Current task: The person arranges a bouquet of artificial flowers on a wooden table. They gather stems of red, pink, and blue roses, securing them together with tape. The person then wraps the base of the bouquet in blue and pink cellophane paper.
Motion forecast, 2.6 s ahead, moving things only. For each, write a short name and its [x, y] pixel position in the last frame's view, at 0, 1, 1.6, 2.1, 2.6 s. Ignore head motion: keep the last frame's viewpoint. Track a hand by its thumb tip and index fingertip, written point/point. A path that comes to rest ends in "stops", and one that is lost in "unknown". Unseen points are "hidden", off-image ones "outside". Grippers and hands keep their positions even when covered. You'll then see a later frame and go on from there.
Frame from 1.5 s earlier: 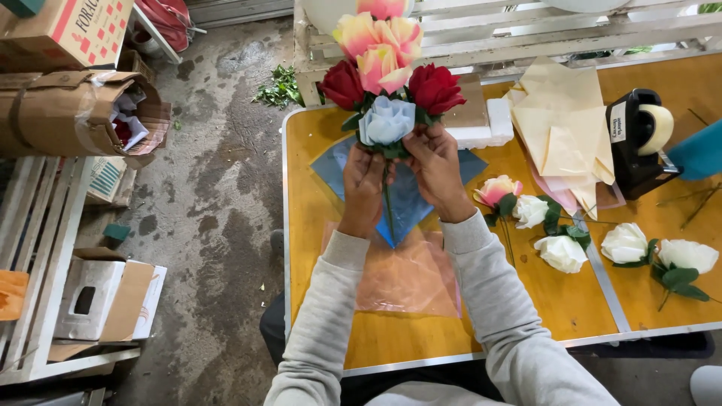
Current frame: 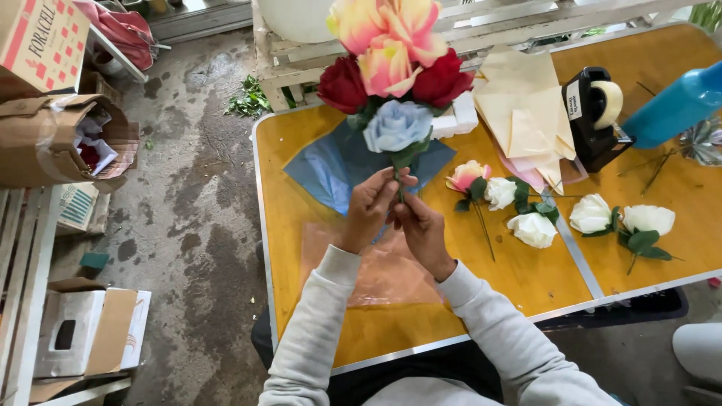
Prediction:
bouquet of red, pink and blue artificial roses: [394, 96] [368, 106] [320, 115] [330, 115] [326, 110]
single pink and yellow artificial rose: [470, 186] [470, 186] [470, 186] [461, 170] [482, 154]
left hand: [394, 183]/[406, 169] [396, 197]/[399, 182] [369, 196]/[374, 186] [368, 195]/[373, 186] [370, 197]/[377, 191]
right hand: [398, 206]/[391, 196] [397, 216]/[398, 194] [563, 209]/[558, 201] [473, 211]/[468, 208] [479, 200]/[479, 197]

